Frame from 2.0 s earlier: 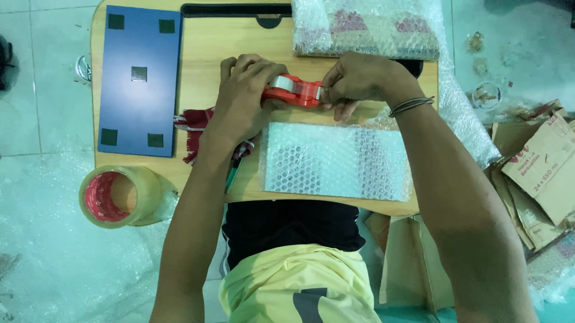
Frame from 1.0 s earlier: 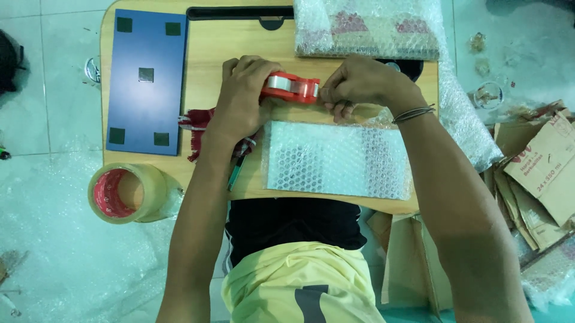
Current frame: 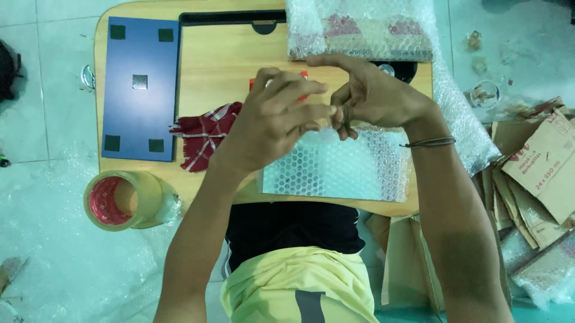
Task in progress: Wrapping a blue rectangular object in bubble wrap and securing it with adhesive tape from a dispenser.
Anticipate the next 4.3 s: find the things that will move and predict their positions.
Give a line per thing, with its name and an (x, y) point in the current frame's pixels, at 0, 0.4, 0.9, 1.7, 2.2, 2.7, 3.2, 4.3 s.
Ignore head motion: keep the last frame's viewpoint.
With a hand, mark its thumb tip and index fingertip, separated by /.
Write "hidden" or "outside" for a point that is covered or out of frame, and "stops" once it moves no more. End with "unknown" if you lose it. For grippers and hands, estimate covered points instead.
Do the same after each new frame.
left hand: (319, 124)/(331, 112) (328, 139)/(334, 142) (331, 120)/(332, 117) (343, 150)/(349, 148) (372, 142)/(374, 143) (384, 158)/(387, 159) (379, 171)/(382, 166) (377, 191)/(390, 171)
right hand: (338, 122)/(311, 59) (344, 134)/(323, 70) (360, 144)/(365, 112) (383, 167)/(392, 143) (380, 178)/(392, 157) (376, 170)/(400, 153) (379, 171)/(414, 147) (381, 174)/(387, 153)

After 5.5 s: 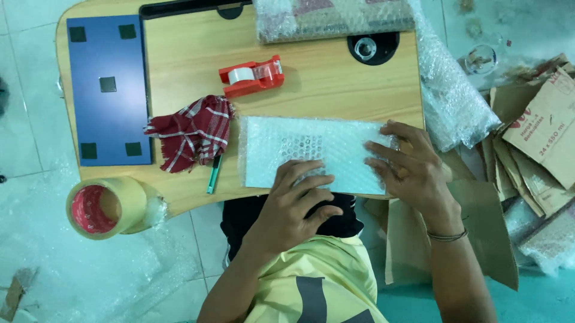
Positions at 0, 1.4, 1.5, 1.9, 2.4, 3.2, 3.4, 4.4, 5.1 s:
bubble-wrapped pale rectangular panel: (317, 155) (322, 153) (323, 154) (320, 155) (325, 162) (296, 205) (287, 216) (285, 199) (282, 203)
left hand: (344, 209)/(333, 198) (298, 183)/(287, 177) (298, 183)/(287, 177) (291, 185)/(282, 178) (259, 190)/(246, 182) (256, 187)/(269, 184) (263, 189)/(269, 207) (272, 170)/(278, 166) (265, 175)/(277, 170)
right hand: (370, 159)/(369, 146) (359, 180)/(357, 187) (362, 184)/(359, 192) (314, 150)/(323, 142) (297, 155)/(307, 125) (315, 212)/(324, 194) (312, 195)/(306, 192) (312, 171)/(300, 167) (311, 187)/(301, 174)

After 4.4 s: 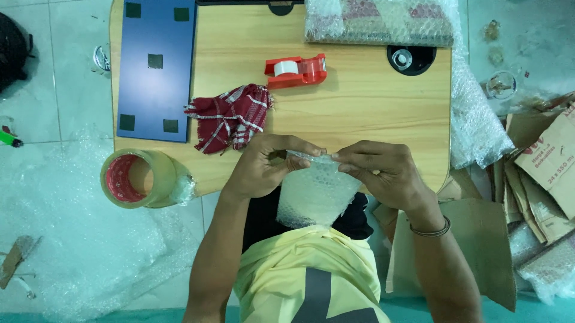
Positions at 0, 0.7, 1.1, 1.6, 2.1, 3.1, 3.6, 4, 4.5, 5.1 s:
red tape dispenser: (296, 72) (296, 72) (296, 72) (296, 72) (296, 72) (296, 72) (296, 72) (296, 72) (342, 118) (341, 133)
bubble-wrapped pale rectangular panel: (318, 188) (315, 191) (314, 192) (318, 191) (325, 184) (339, 181) (333, 183) (330, 183) (334, 182) (336, 186)
left hand: (309, 159)/(316, 155) (305, 162)/(318, 158) (306, 164)/(313, 165) (306, 158)/(311, 153) (315, 140)/(320, 135) (338, 105)/(337, 104) (342, 107)/(334, 108) (308, 77)/(292, 50) (346, 138)/(343, 103) (332, 149)/(332, 120)
right hand: (347, 164)/(336, 159) (344, 180)/(334, 167) (344, 175)/(335, 170) (348, 166)/(342, 150) (359, 149)/(350, 144) (365, 115)/(364, 109) (358, 126)/(340, 113) (349, 130)/(336, 114) (363, 132)/(350, 131) (396, 112)/(381, 101)

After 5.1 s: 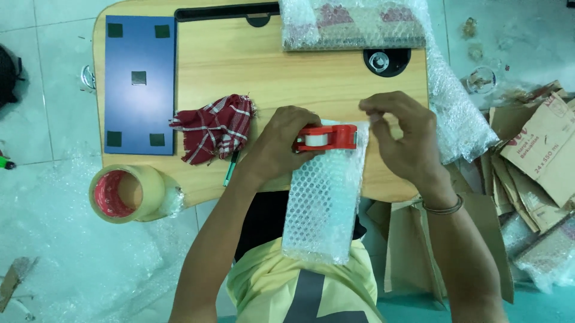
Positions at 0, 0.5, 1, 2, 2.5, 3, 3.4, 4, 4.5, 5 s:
red tape dispenser: (326, 138) (322, 139) (325, 140) (331, 138) (331, 138) (329, 137) (326, 138) (267, 68) stops
left hand: (318, 155)/(315, 126) (316, 155)/(317, 127) (320, 154)/(318, 128) (318, 154)/(326, 123) (320, 134)/(324, 125) (319, 134)/(324, 126) (329, 167)/(321, 126) (270, 84)/(250, 51) (319, 149)/(346, 146) (297, 113)/(299, 104)
right hand: (375, 116)/(359, 106) (335, 140)/(343, 140) (366, 145)/(368, 143) (365, 143)/(369, 147) (365, 140)/(365, 148) (369, 139)/(365, 143) (372, 133)/(371, 143) (374, 130)/(378, 87) (354, 154)/(343, 109) (323, 138)/(343, 97)

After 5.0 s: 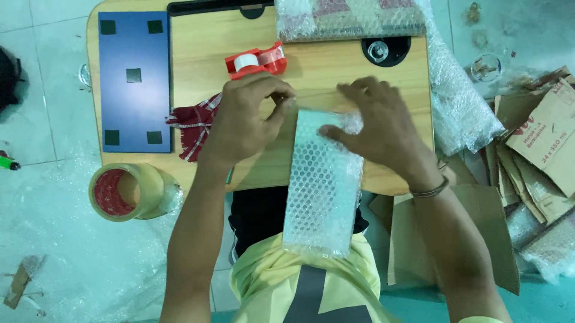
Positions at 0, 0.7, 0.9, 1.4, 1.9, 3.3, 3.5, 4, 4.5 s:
left hand: (293, 106)/(294, 96) (309, 108)/(311, 111) (304, 112)/(309, 121) (297, 125)/(312, 129) (309, 136)/(318, 139) (324, 176)/(324, 156) (316, 191)/(324, 161) (321, 154)/(325, 135) (325, 146)/(324, 141)
right hand: (322, 131)/(341, 88) (325, 130)/(329, 117) (326, 128)/(329, 115) (330, 137)/(332, 119) (332, 145)/(324, 120) (337, 160)/(332, 144) (337, 160)/(332, 142) (336, 165)/(332, 145) (338, 166)/(342, 143)

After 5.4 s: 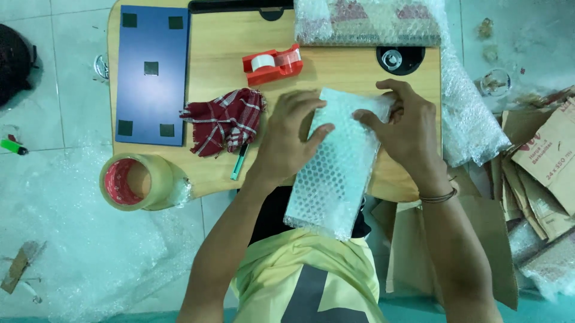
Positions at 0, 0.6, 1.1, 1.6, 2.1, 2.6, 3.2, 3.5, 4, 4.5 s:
red tape dispenser: (272, 66) (280, 65) (318, 85) (315, 85) (308, 84) (310, 86) (317, 88) (319, 89) (319, 89) (310, 84)
left hand: (332, 126)/(326, 105) (280, 86)/(271, 50) (300, 98)/(315, 80) (298, 92)/(312, 83) (296, 90)/(302, 69) (300, 94)/(302, 70) (307, 99)/(315, 79) (309, 100)/(317, 82) (308, 103)/(317, 83) (303, 97)/(306, 59)
right hand: (357, 114)/(379, 86) (373, 73)/(377, 63) (322, 105)/(327, 77) (328, 100)/(335, 96) (343, 96)/(343, 98) (346, 93)/(349, 98) (354, 92)/(358, 100) (356, 97)/(361, 104) (356, 95)/(359, 103) (361, 81)/(362, 97)

